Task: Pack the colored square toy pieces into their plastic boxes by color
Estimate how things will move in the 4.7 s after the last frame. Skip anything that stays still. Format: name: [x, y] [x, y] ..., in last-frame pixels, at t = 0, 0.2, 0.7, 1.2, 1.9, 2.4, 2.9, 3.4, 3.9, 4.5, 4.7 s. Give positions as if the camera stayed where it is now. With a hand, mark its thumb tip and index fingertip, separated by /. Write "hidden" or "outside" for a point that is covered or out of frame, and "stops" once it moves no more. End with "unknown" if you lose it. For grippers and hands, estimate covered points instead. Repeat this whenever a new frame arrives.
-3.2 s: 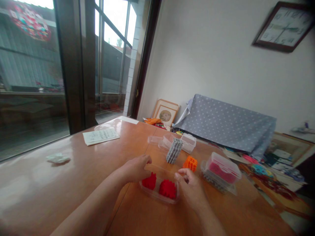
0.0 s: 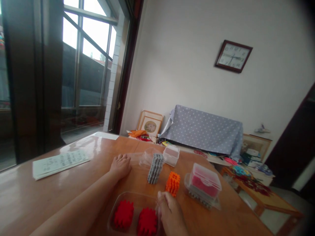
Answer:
clear plastic lid: [134, 159] [131, 161] [114, 174] [113, 174] [118, 170] [138, 214] stops
left hand: [131, 166]/[130, 162] [126, 169]/[124, 168] [109, 186]/[108, 178] [106, 184]/[102, 183] [102, 162]/[107, 164] [131, 184]/[129, 190] [125, 189]/[117, 200] [122, 195]/[118, 204] [123, 197]/[120, 204] stops
right hand: [160, 194]/[160, 208] [160, 194]/[160, 208] [160, 195]/[160, 210] [161, 195]/[161, 210] [171, 191]/[167, 198] [162, 199]/[160, 192] [159, 203]/[160, 193] [157, 204]/[156, 201] [156, 208]/[154, 203] [156, 209]/[152, 205] [157, 208]/[153, 206]

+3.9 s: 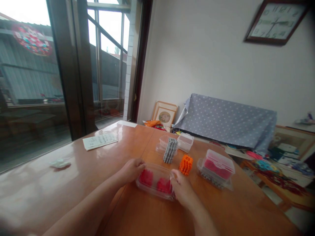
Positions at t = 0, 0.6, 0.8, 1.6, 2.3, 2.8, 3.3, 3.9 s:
clear plastic tub with red pieces: [155, 184] [155, 183] [155, 183] [155, 183] [146, 159] [141, 148] [141, 147] [142, 145]
clear plastic lid: [156, 179] [155, 178] [156, 179] [156, 178] [145, 155] [140, 144] [141, 143] [142, 141]
left hand: [145, 166]/[143, 171] [146, 166]/[144, 170] [146, 167]/[144, 170] [146, 168]/[140, 174] [136, 152]/[132, 157] [133, 142]/[132, 143] [134, 141]/[133, 142] [135, 140]/[132, 144]
right hand: [171, 177]/[169, 174] [171, 178]/[168, 175] [171, 177]/[168, 176] [170, 176]/[167, 173] [173, 166]/[173, 165] [171, 168]/[170, 165] [169, 170]/[169, 167] [167, 170]/[168, 166]

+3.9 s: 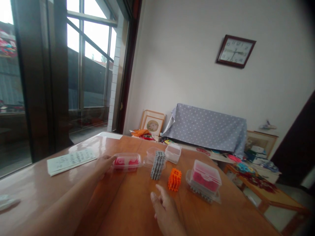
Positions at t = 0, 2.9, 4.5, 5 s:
left hand: [118, 156]/[115, 161] [158, 147]/[157, 152] unknown
right hand: [154, 193]/[155, 186] [160, 186]/[157, 185] unknown

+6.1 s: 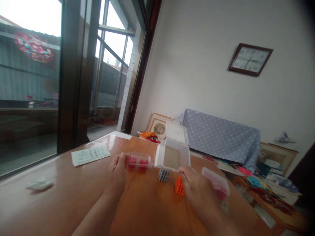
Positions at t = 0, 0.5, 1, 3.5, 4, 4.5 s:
white box with hinged lid: [173, 156] [141, 201] [138, 204] [135, 192] stops
stack of gray square pieces: [163, 176] [163, 176] [163, 176] [168, 167] stops
left hand: [124, 154]/[129, 159] [113, 152]/[120, 155] [127, 154]/[134, 159] [160, 169]/[160, 167] unknown
right hand: [184, 173]/[178, 174] [155, 224]/[149, 229] [151, 220]/[142, 219] [176, 174]/[170, 171] [174, 167]/[168, 165] [174, 168]/[167, 166]

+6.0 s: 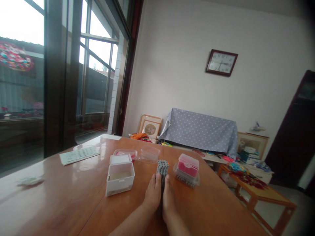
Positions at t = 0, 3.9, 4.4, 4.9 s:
white box with hinged lid: [121, 178] [138, 183] stops
stack of gray square pieces: [162, 174] [155, 170] stops
left hand: [160, 175]/[161, 174] [133, 162]/[129, 161] [133, 163]/[129, 160] unknown
right hand: [168, 178]/[161, 175] [179, 175]/[177, 172] [173, 165]/[176, 160] [167, 166]/[168, 157]

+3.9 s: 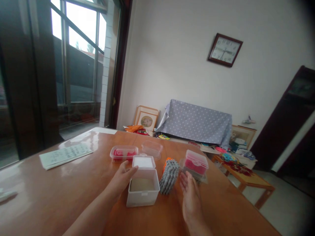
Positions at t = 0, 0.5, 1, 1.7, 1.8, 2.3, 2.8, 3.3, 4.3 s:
gray square toy piece: [172, 165] [172, 165] [172, 165] [177, 161] [179, 161] [139, 180] [137, 183] [135, 186] [135, 186]
right hand: [192, 177]/[187, 172] [188, 168]/[188, 161] [179, 168]/[178, 156] [182, 164]/[183, 154] [181, 165]/[183, 154] [139, 186]/[137, 179] [138, 191]/[135, 189] [140, 191]/[139, 192] [134, 179]/[132, 185]

